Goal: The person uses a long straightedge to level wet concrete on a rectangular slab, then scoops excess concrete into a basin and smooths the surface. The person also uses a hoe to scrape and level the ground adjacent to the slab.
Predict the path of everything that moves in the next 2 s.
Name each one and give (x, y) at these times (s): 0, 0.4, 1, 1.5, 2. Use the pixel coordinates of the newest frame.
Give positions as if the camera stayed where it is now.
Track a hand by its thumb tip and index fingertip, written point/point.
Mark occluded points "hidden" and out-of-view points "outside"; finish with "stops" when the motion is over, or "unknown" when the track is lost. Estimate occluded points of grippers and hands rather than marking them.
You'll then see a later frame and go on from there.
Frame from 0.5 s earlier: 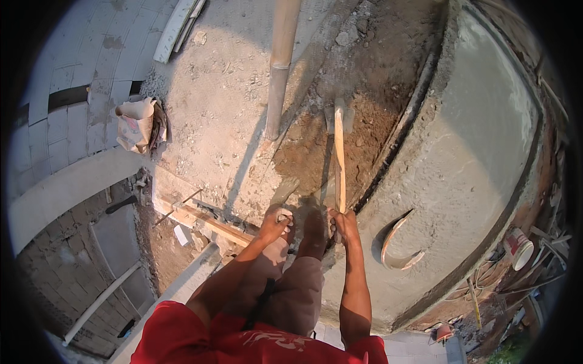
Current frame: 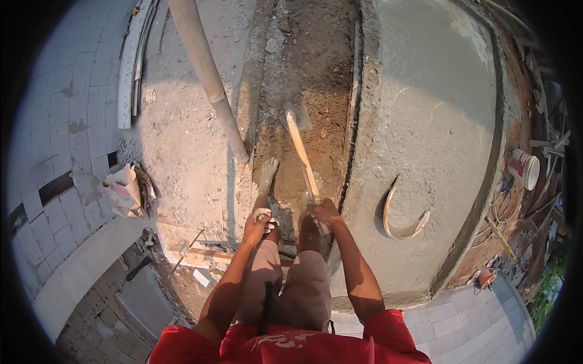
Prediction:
hoe with wooden handle: (302, 157) (311, 171) (325, 329) (286, 358) (275, 340)
left hand: (267, 215)/(269, 212) (235, 213)/(236, 212) (280, 109)/(278, 105) (372, 201)/(366, 190) (368, 225)/(363, 214)
right hand: (307, 208)/(311, 213) (298, 243)/(298, 241) (258, 343)/(253, 341) (255, 359)/(250, 359) (246, 362)/(245, 363)

